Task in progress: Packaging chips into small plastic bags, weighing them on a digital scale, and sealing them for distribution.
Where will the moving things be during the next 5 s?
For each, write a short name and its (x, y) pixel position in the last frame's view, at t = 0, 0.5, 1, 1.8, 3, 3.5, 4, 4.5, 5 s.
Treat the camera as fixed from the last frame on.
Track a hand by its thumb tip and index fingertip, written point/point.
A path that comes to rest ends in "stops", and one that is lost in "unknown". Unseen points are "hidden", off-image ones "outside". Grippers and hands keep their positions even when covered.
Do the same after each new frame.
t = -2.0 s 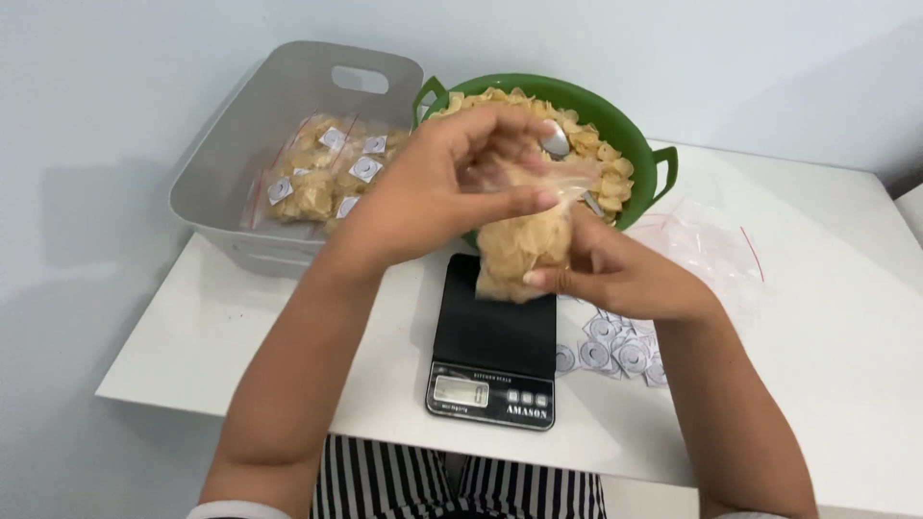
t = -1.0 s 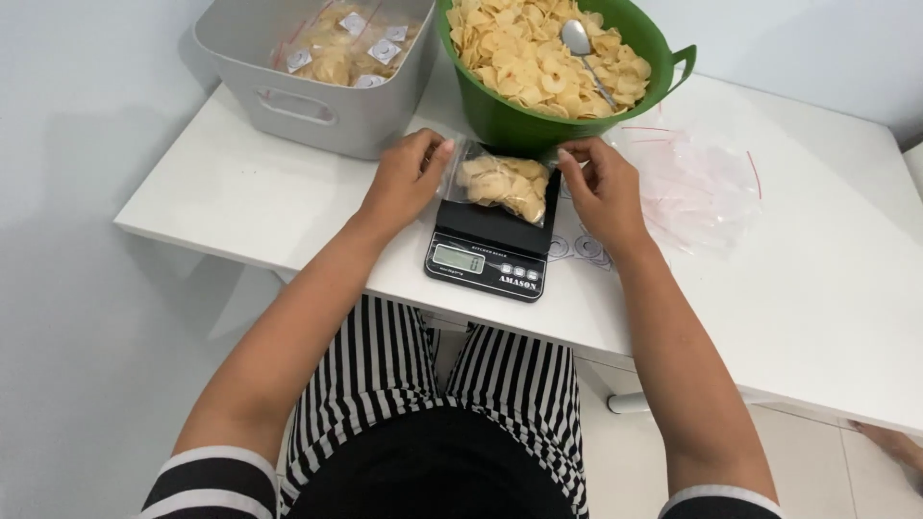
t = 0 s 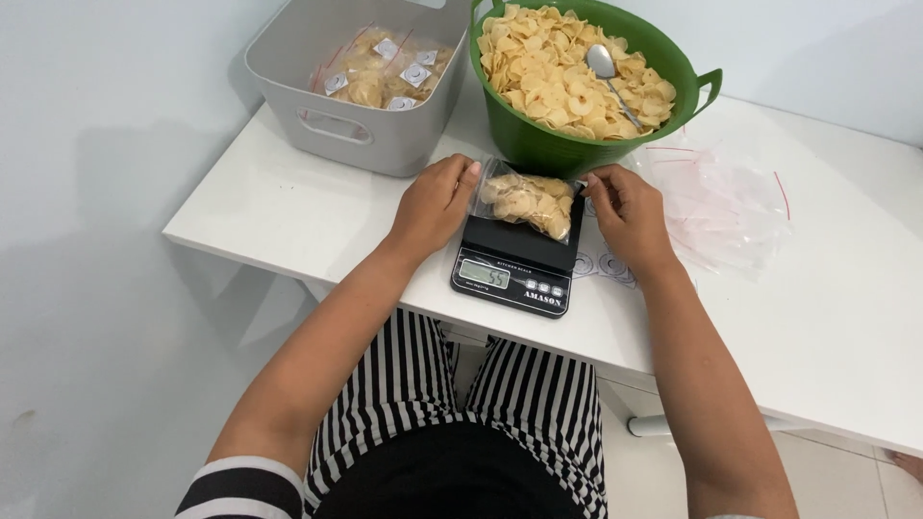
right hand: (596, 176)/(586, 180) (593, 176)/(584, 179) (594, 175)/(583, 179) (591, 176)/(584, 179) (589, 179)/(581, 180) (602, 180)/(601, 177) (592, 186)/(592, 183) (582, 189)/(584, 184) (599, 183)/(603, 180)

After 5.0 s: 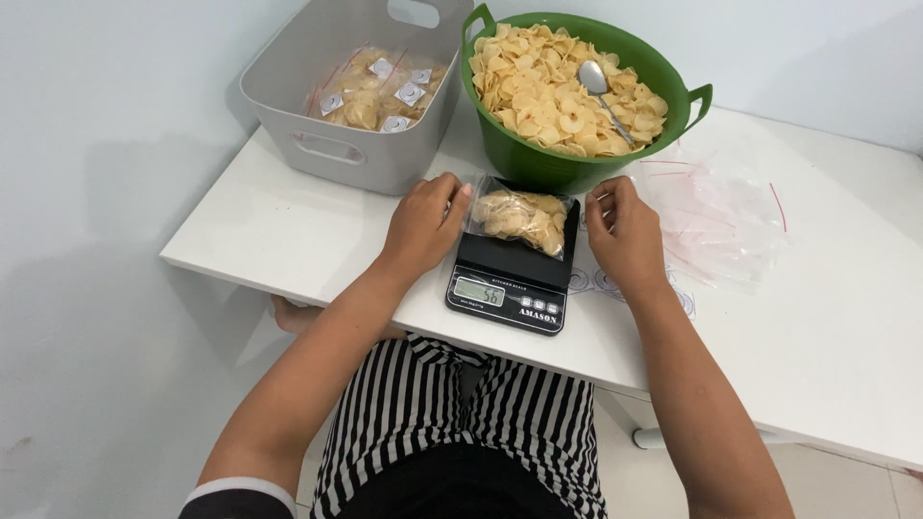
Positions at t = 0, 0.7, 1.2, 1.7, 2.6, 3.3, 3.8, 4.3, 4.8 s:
clear zip bag of chips: (519, 219) (519, 219) (521, 215) (555, 107) outside (561, 32) (566, 35) (559, 45) (555, 35)
metal spoon: (603, 101) (603, 101) (603, 101) (603, 101) (603, 101) (640, 100) (638, 41) outside (661, 22)
left hand: (467, 188)/(460, 205) (472, 196)/(465, 178) (479, 208)/(473, 172) (563, 63)/outside (591, 33)/outside (562, 64)/(555, 12) (558, 60)/(564, 14) (547, 71)/(550, 22) (546, 65)/(539, 19)
right hand: (593, 202)/(596, 199) (595, 203)/(596, 197) (571, 202)/(573, 190) (584, 80)/(580, 58) (642, 41)/(650, 51) (645, 86)/(646, 83) (650, 3)/(635, 21) outside outside

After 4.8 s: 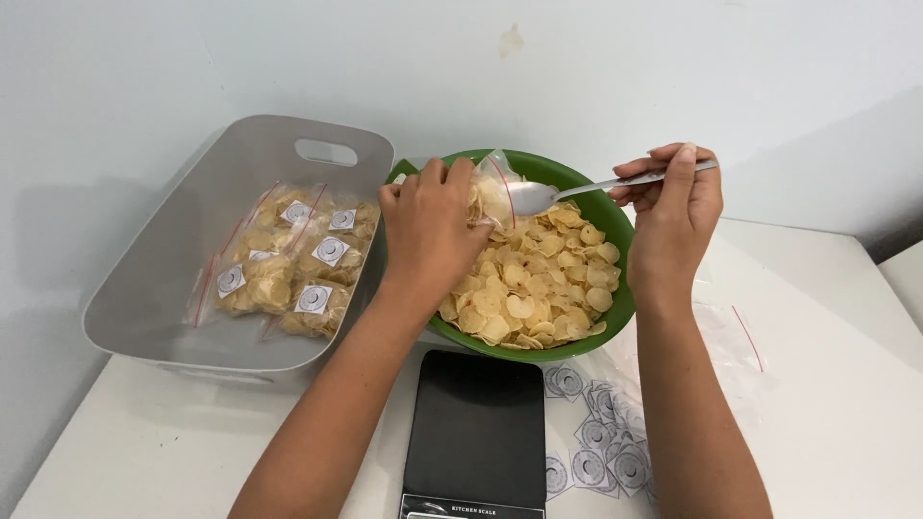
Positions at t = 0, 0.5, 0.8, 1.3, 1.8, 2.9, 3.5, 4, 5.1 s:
metal spoon: (603, 185) (579, 192) (624, 183) (602, 192) (643, 183) (563, 218) (610, 189) (585, 183) (569, 266)
left hand: (482, 225)/(467, 182) (478, 229)/(465, 184) (477, 221)/(463, 180) (479, 234)/(478, 188) (483, 227)/(474, 171) (519, 240)/(482, 180) (540, 255)/(482, 186) (540, 251)/(485, 186) (537, 194)/(458, 142)
right hand: (695, 153)/(659, 159) (671, 156)/(641, 161) (731, 151)/(695, 153) (700, 151)/(664, 153) (742, 155)/(705, 149) (611, 186)/(580, 200) (680, 166)/(652, 172) (668, 152)/(625, 165) (581, 266)/(600, 253)

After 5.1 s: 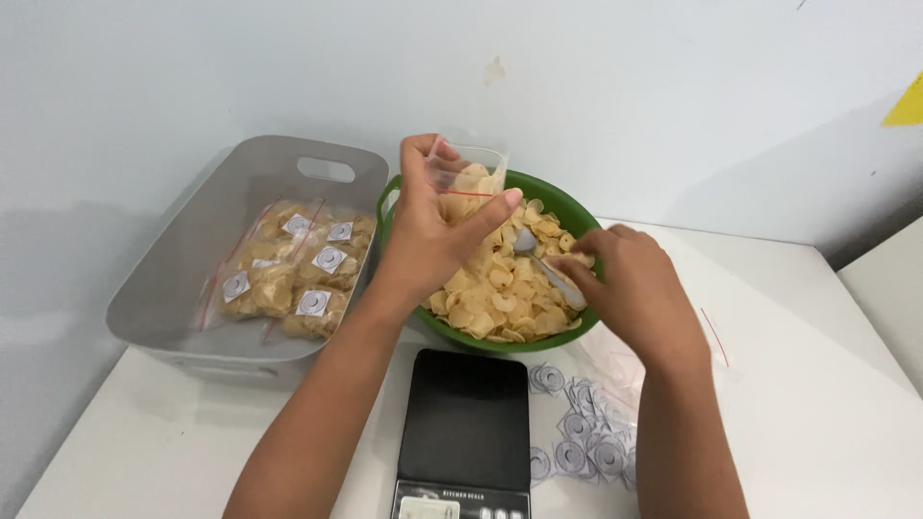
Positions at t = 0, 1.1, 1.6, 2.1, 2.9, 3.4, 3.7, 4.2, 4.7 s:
clear zip bag of chips: (467, 195) (465, 419) (464, 421) (464, 421) (464, 421) (468, 416) (463, 417) (560, 250) (549, 237)
left hand: (514, 197)/(448, 155) (440, 431)/(406, 352) (389, 382)/(396, 355) (390, 393)/(407, 367) (403, 395)/(408, 373) (427, 412)/(423, 369) (458, 390)/(460, 340) (527, 224)/(504, 190) (518, 238)/(533, 211)
right hand: (557, 264)/(575, 254) (497, 419)/(484, 373) (517, 392)/(498, 378) (522, 381)/(503, 372) (520, 378)/(504, 372) (488, 404)/(479, 367) (454, 453)/(468, 352) (545, 276)/(556, 226) (531, 271)/(548, 203)

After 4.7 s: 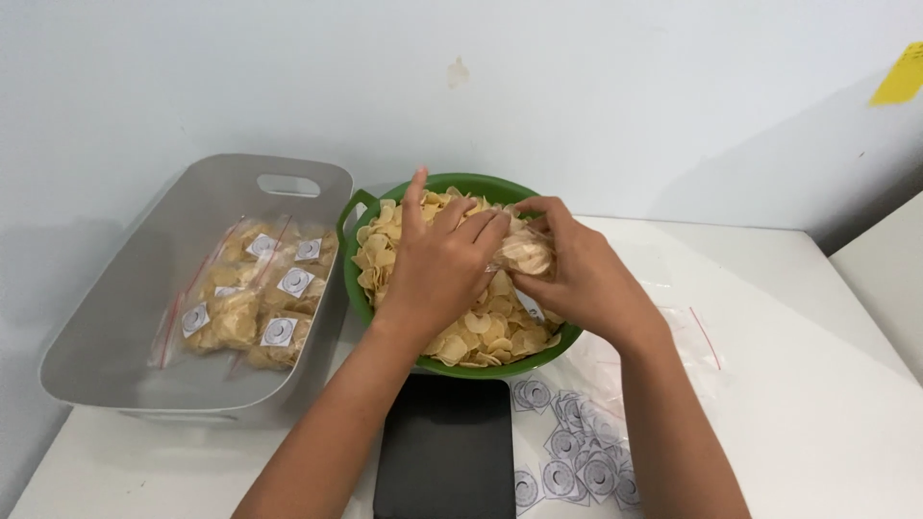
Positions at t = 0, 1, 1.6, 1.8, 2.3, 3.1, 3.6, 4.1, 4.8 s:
clear zip bag of chips: (522, 248) (521, 257) (522, 254) (521, 252) (520, 246) (506, 241) (492, 387) (434, 465) (444, 455)
left hand: (491, 249)/(504, 221) (482, 255)/(492, 223) (492, 253)/(494, 231) (490, 252)/(493, 234) (482, 254)/(493, 214) (487, 219)/(492, 214) (480, 345)/(489, 322) (406, 441)/(417, 442) (360, 440)/(353, 435)
right hand: (504, 287)/(518, 211) (508, 286)/(511, 216) (506, 285)/(506, 217) (502, 284)/(506, 213) (508, 274)/(514, 204) (465, 280)/(549, 170) (540, 313)/(516, 315) outside/(413, 411) (506, 431)/(485, 396)

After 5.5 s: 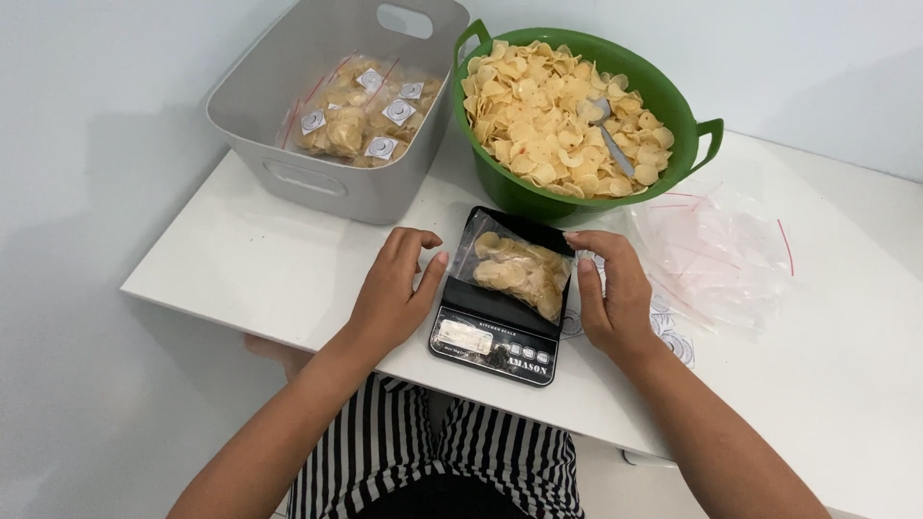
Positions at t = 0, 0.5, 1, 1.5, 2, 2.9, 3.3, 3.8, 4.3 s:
clear zip bag of chips: (513, 268) (513, 268) (507, 254) (566, 129) (592, 59) (594, 75) (545, 22) (535, 182) (513, 279)
left hand: (441, 252)/(437, 245) (448, 258)/(443, 269) (487, 234)/(494, 229) (594, 2)/outside (587, 116)/(587, 30) (557, 114)/(578, 53) (551, 77)/outside (529, 151)/(531, 163) (470, 267)/(453, 275)
right hand: (590, 257)/(573, 238) (580, 257)/(562, 238) (547, 264)/(546, 225) (629, 102)/(647, 99) (639, 42)/(650, 39) (646, 44)/(646, 41) (609, 99)/(614, 82) (535, 240)/(531, 163) (567, 259)/(565, 242)

